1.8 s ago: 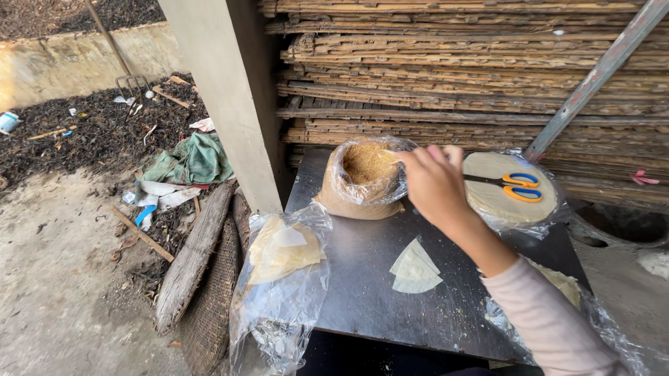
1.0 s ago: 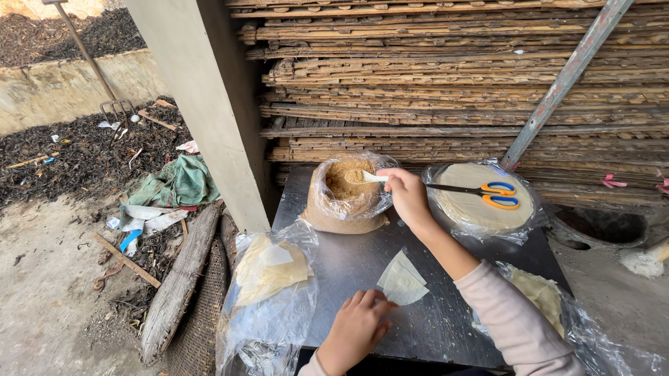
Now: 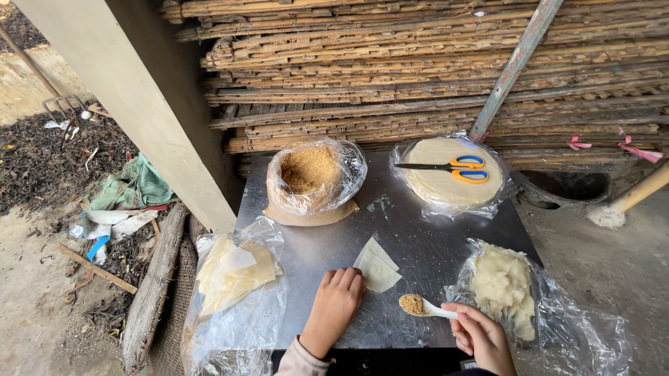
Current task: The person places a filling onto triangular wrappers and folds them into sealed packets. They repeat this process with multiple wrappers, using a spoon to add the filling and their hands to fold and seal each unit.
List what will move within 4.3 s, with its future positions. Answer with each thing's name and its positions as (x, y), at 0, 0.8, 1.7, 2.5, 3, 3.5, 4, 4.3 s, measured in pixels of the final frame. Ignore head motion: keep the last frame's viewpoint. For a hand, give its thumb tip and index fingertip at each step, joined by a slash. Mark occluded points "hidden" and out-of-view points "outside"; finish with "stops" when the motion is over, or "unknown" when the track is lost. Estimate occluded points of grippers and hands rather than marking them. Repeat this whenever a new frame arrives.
white plastic spoon: (426, 308) (379, 328) (397, 316) (417, 308) stops
triangular wrapper: (380, 279) (361, 314) stops
left hand: (363, 286)/(359, 281) (345, 341)/(344, 332) (353, 338)/(352, 325) (358, 342)/(359, 331) (357, 331)/(355, 325) (355, 325)/(355, 321) (355, 321)/(357, 312) (357, 328)/(356, 322)
right hand: (463, 316)/(446, 306) (412, 341)/(400, 330) (428, 336)/(417, 323) (387, 351)/(384, 324) (370, 341)/(370, 322) (373, 327)/(373, 320) (365, 317)/(367, 311) (364, 330)/(369, 319)

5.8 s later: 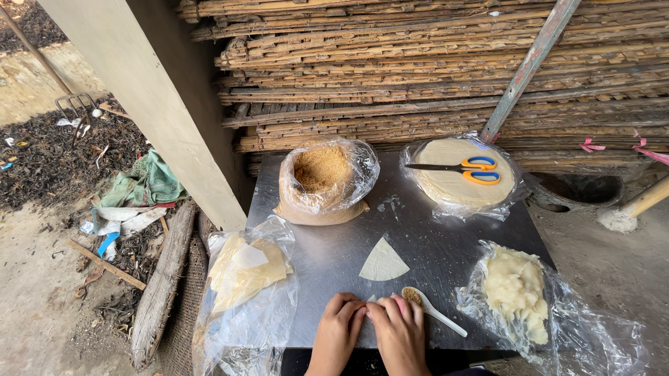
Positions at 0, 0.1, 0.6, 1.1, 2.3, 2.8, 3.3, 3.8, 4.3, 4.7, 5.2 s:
white plastic spoon: (428, 308) (428, 308) (428, 308) (428, 308) (422, 303) (431, 313) (439, 326) (441, 326) (404, 330) (400, 330) (397, 327)
triangular wrapper: (384, 262) (384, 262) (384, 262) (384, 262) (384, 262) (384, 262) (382, 261) (385, 271) (385, 329) (386, 326) (385, 322)
left hand: (363, 310)/(363, 304) (363, 310)/(363, 303) (364, 309)/(365, 298) (367, 315)/(369, 297) outside outside (366, 288)/(374, 274) (372, 283)/(372, 276) (369, 356)/(370, 342) (372, 349)/(371, 342) (371, 345)/(368, 338)
right hand: (370, 314)/(370, 302) (369, 315)/(371, 302) (371, 310)/(372, 299) (374, 306)/(375, 293) (440, 322)/(444, 317) (453, 325)/(457, 326) (463, 333)/(465, 330) (465, 334)/(464, 332) (427, 336)/(428, 329) (421, 335)/(422, 327) (418, 337)/(421, 328)

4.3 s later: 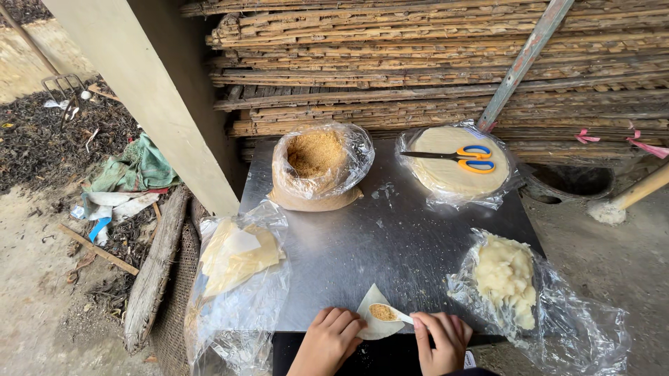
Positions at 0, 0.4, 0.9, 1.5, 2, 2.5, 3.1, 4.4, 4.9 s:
white plastic spoon: (395, 315) (391, 315) (388, 312) (424, 292) stops
left hand: (360, 341)/(361, 327) (363, 334)/(362, 327) (362, 329)/(359, 323) (366, 331)/(370, 315) (367, 338)/(372, 318) (369, 338)/(370, 323) (368, 332)/(368, 323) (371, 320)/(370, 313) (369, 314)/(367, 308)
right hand: (417, 321)/(418, 315) (412, 320)/(412, 312) (409, 322)/(411, 313) (439, 303)/(445, 295) (400, 327)/(402, 313) (382, 330)/(385, 312) (378, 337)/(382, 318) (379, 326)/(376, 310) (374, 320)/(376, 304)

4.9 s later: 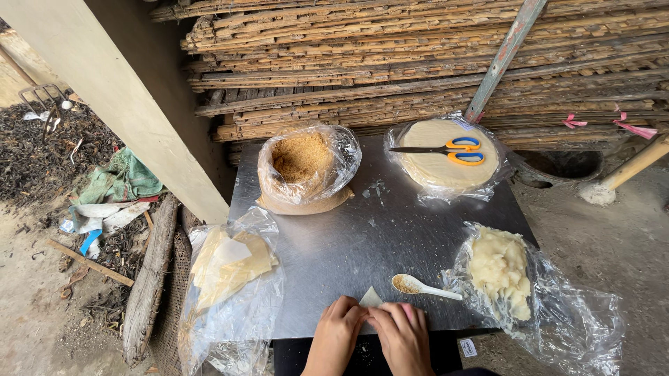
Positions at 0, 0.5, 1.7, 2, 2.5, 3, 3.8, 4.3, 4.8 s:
white plastic spoon: (419, 288) (419, 288) (419, 288) (419, 288) (413, 290) (413, 290) (425, 267) stops
triangular wrapper: (370, 304) (370, 303) (366, 295) (366, 294) (371, 287) outside hidden hidden hidden
left hand: (365, 317)/(363, 310) (366, 313)/(365, 303) (363, 305)/(363, 293) (363, 305)/(363, 291) (367, 293)/(366, 276) outside outside outside (347, 334)/(357, 346)
right hand: (370, 322)/(371, 306) (372, 316)/(372, 301) (373, 304)/(374, 291) (374, 304)/(374, 288) (415, 305)/(417, 288) (427, 304)/(433, 294) (451, 308)/(453, 297) (432, 310)/(433, 303) (459, 322)/(462, 310)

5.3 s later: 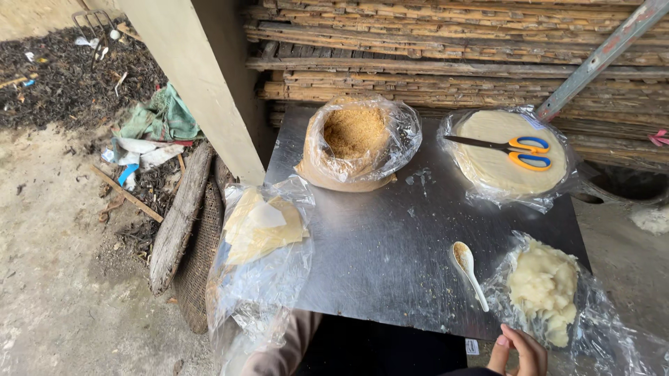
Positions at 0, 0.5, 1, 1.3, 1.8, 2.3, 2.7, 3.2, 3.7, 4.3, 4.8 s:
clear plastic bag of wrappers: (263, 237) (263, 237) (263, 237) (263, 237) (263, 237) (263, 237) (263, 237) (265, 246) (276, 253) (275, 261) (275, 263)
left hand: (373, 337)/(380, 348) (365, 309)/(368, 306) (356, 348)/(362, 343) (368, 329)/(370, 319) (345, 330)/(350, 323) (288, 374)/(292, 368) (233, 337)/(218, 336) (258, 347)/(256, 342) (322, 332)/(312, 327) (349, 323)/(340, 312) (352, 323)/(342, 307)
right hand: (504, 332)/(506, 327) (502, 324)/(504, 320) (505, 331)/(510, 330) (492, 324)/(495, 319) (485, 322)/(490, 317) (431, 314)/(430, 307) (372, 325)/(367, 316) (306, 357)/(298, 360) (315, 288)/(290, 260) (278, 267)/(266, 244) (286, 261)/(275, 243)

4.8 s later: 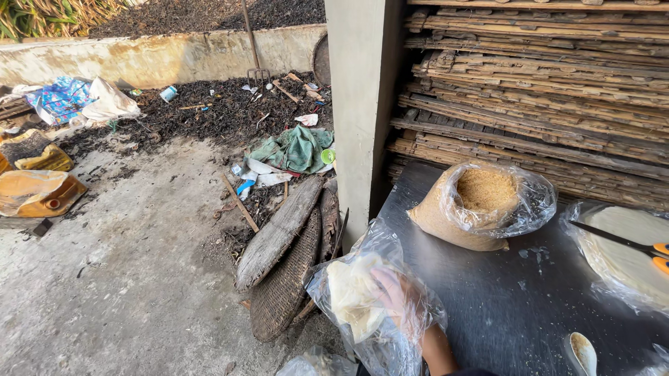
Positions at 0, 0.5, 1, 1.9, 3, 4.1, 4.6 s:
clear plastic bag of wrappers: (362, 292) (364, 295) (375, 296) (396, 277) (390, 280) stops
small stack of triangular wrappers: hidden hidden (421, 343) outside (498, 362) (463, 337) (469, 333)
left hand: outside/(422, 360) (422, 370)/(418, 342) (386, 342)/(389, 309) (396, 280)/(394, 269) (377, 271)/(362, 259) (458, 329)/(456, 319) (456, 356)/(465, 334)
right hand: (380, 292)/(375, 271) (395, 282)/(393, 266) (436, 344)/(439, 323) outside/(529, 366) (520, 362)/(509, 345) (473, 344)/(475, 336) (547, 307)/(545, 303)

